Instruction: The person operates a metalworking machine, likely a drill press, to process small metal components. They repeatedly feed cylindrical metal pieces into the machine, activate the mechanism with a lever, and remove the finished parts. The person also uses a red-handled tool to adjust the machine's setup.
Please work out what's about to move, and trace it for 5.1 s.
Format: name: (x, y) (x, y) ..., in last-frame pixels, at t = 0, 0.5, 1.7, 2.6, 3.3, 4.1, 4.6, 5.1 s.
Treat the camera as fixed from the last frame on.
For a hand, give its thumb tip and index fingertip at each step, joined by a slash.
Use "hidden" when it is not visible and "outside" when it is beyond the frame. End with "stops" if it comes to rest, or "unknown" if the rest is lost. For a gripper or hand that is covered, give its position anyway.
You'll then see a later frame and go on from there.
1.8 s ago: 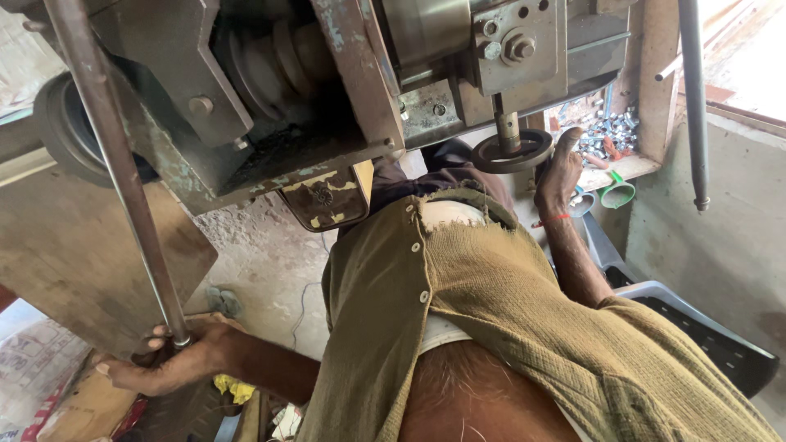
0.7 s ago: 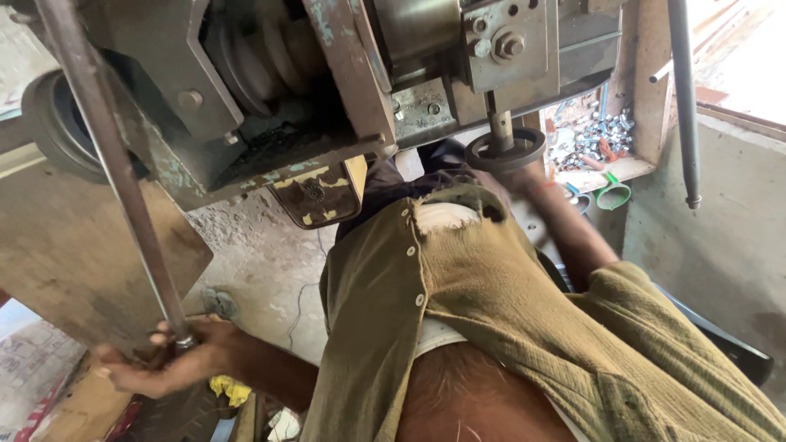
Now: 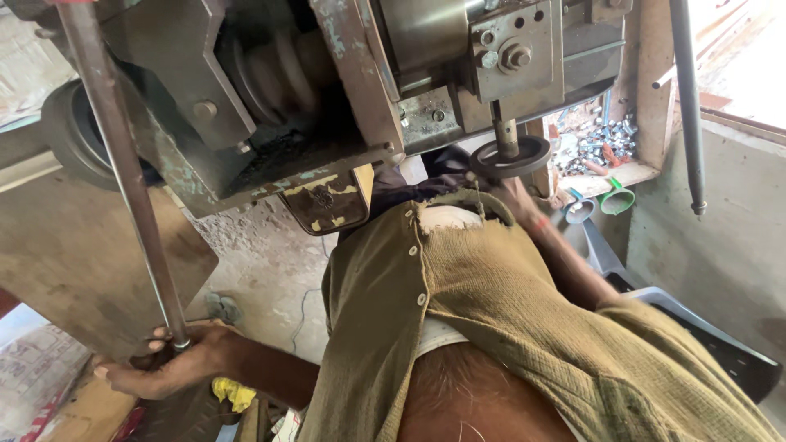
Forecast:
left hand: (99, 373)/(111, 355) (108, 371)/(111, 350) (107, 367)/(103, 346) (103, 379)/(104, 357) (112, 371)/(131, 354) (114, 370)/(102, 344) (151, 350)/(110, 372) (107, 370)/(103, 349)
right hand: (482, 174)/(478, 167) (580, 140)/(542, 172) (542, 169)/(530, 177) (495, 164)/(490, 156) (583, 137)/(551, 176) (474, 173)/(475, 173) (482, 172)/(478, 167) (516, 174)/(509, 168)

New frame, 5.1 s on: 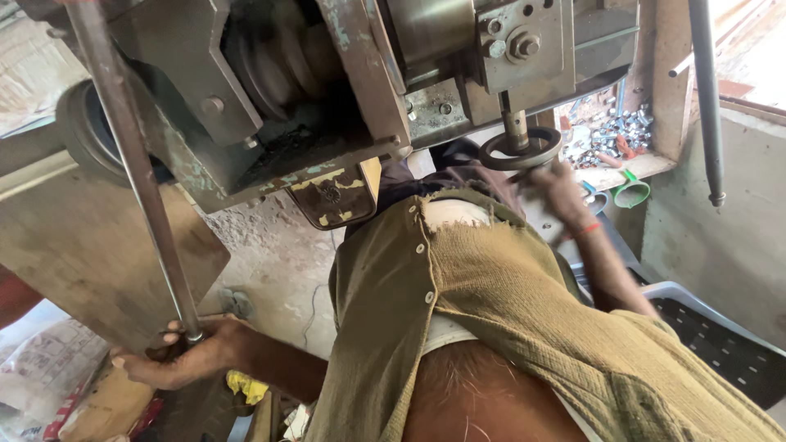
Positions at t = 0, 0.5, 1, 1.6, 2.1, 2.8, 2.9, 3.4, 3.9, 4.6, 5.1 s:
right hand: (524, 170)/(518, 163) (570, 143)/(538, 167) (591, 126)/(559, 165) (499, 169)/(493, 184) (487, 171)/(489, 172) (506, 150)/(502, 145) (485, 174)/(485, 167) (588, 129)/(555, 168) (594, 123)/(553, 158) (531, 174)/(517, 181) (474, 171)/(466, 164)

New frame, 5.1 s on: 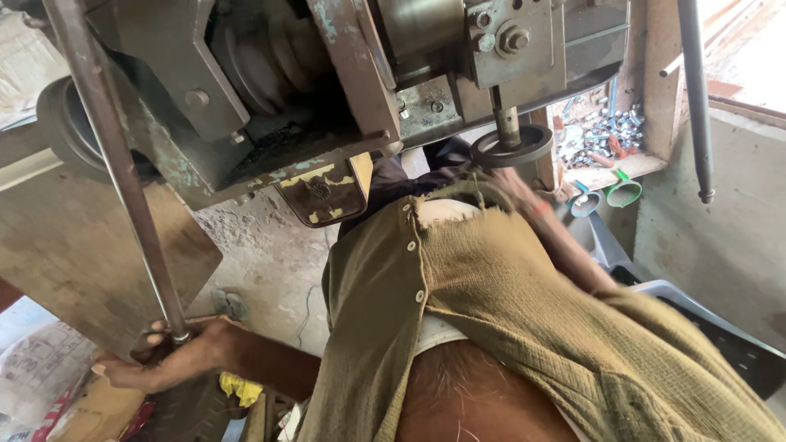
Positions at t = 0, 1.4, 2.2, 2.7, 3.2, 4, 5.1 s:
right hand: (468, 171)/(459, 163) (584, 118)/(546, 156) (474, 156)/(472, 164) (508, 173)/(500, 164) (563, 141)/(527, 148) (584, 121)/(549, 160) (492, 153)/(492, 146)

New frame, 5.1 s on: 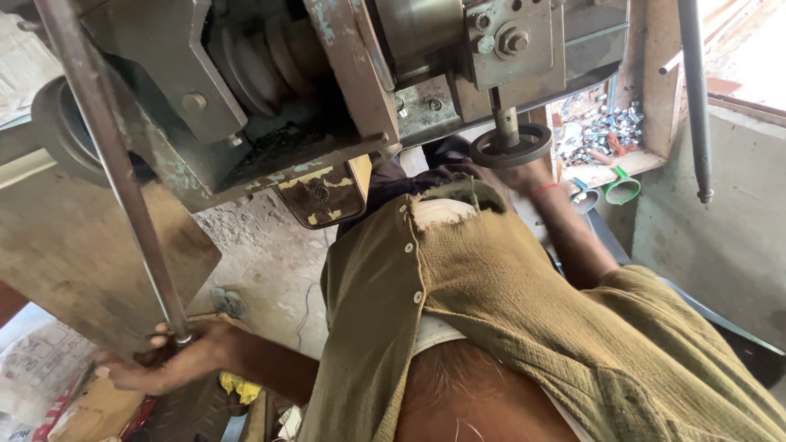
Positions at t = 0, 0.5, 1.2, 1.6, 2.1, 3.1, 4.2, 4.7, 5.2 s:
right hand: (487, 153)/(488, 146) (493, 171)/(485, 171) (578, 130)/(546, 166) (578, 118)/(533, 149) (533, 149)/(520, 152) (482, 164)/(480, 158) (577, 120)/(537, 152) (516, 147)/(514, 144) (500, 145)/(490, 148)

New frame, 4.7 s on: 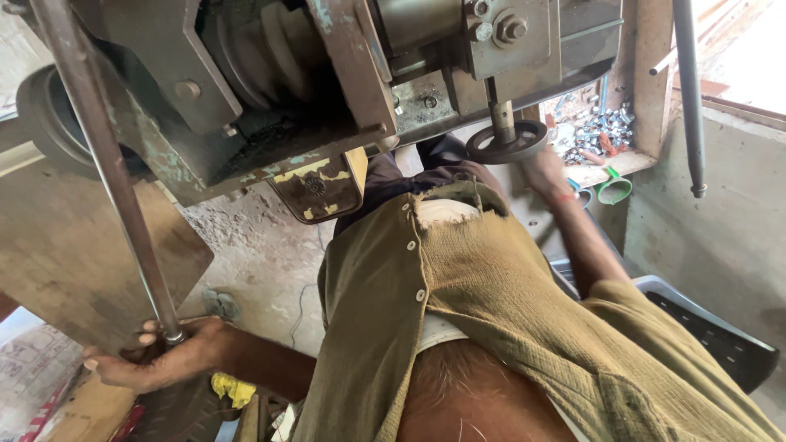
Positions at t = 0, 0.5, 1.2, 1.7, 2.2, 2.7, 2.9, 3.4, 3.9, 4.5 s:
left hand: (97, 371)/(85, 345) (114, 373)/(102, 351) (92, 371)/(100, 349) (92, 373)/(103, 349) (101, 374)/(104, 343) (90, 369)/(90, 348) (110, 372)/(105, 351) (101, 371)/(98, 347) (96, 371)/(107, 351) (95, 371)/(109, 351)
right hand: (513, 144)/(511, 141) (498, 142)/(488, 145) (523, 151)/(506, 172) (578, 124)/(546, 162) (531, 142)/(526, 173) (512, 170)/(501, 173) (493, 150)/(500, 152) (534, 154)/(523, 144) (563, 132)/(522, 146) (578, 121)/(540, 155)

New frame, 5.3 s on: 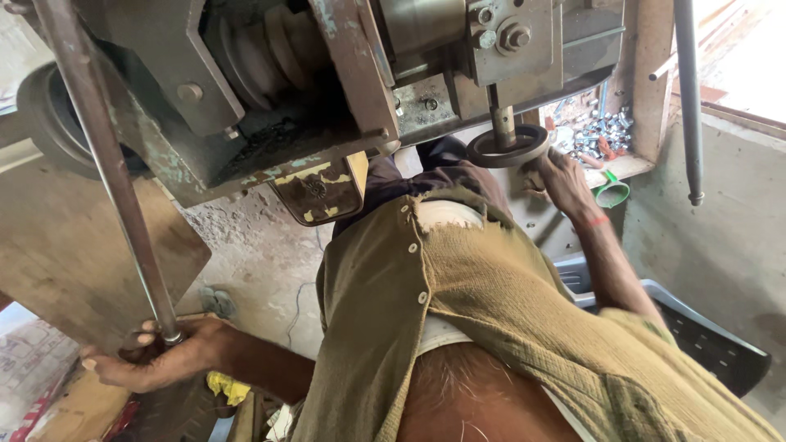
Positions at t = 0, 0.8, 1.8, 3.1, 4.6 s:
left hand: (96, 367)/(88, 344) (90, 370)/(88, 344) (91, 366)/(89, 341) (109, 359)/(83, 359) (94, 368)/(93, 341)
right hand: (534, 159)/(523, 165) (533, 146)/(524, 142) (582, 122)/(544, 159) (490, 153)/(492, 151) (582, 120)/(534, 149)

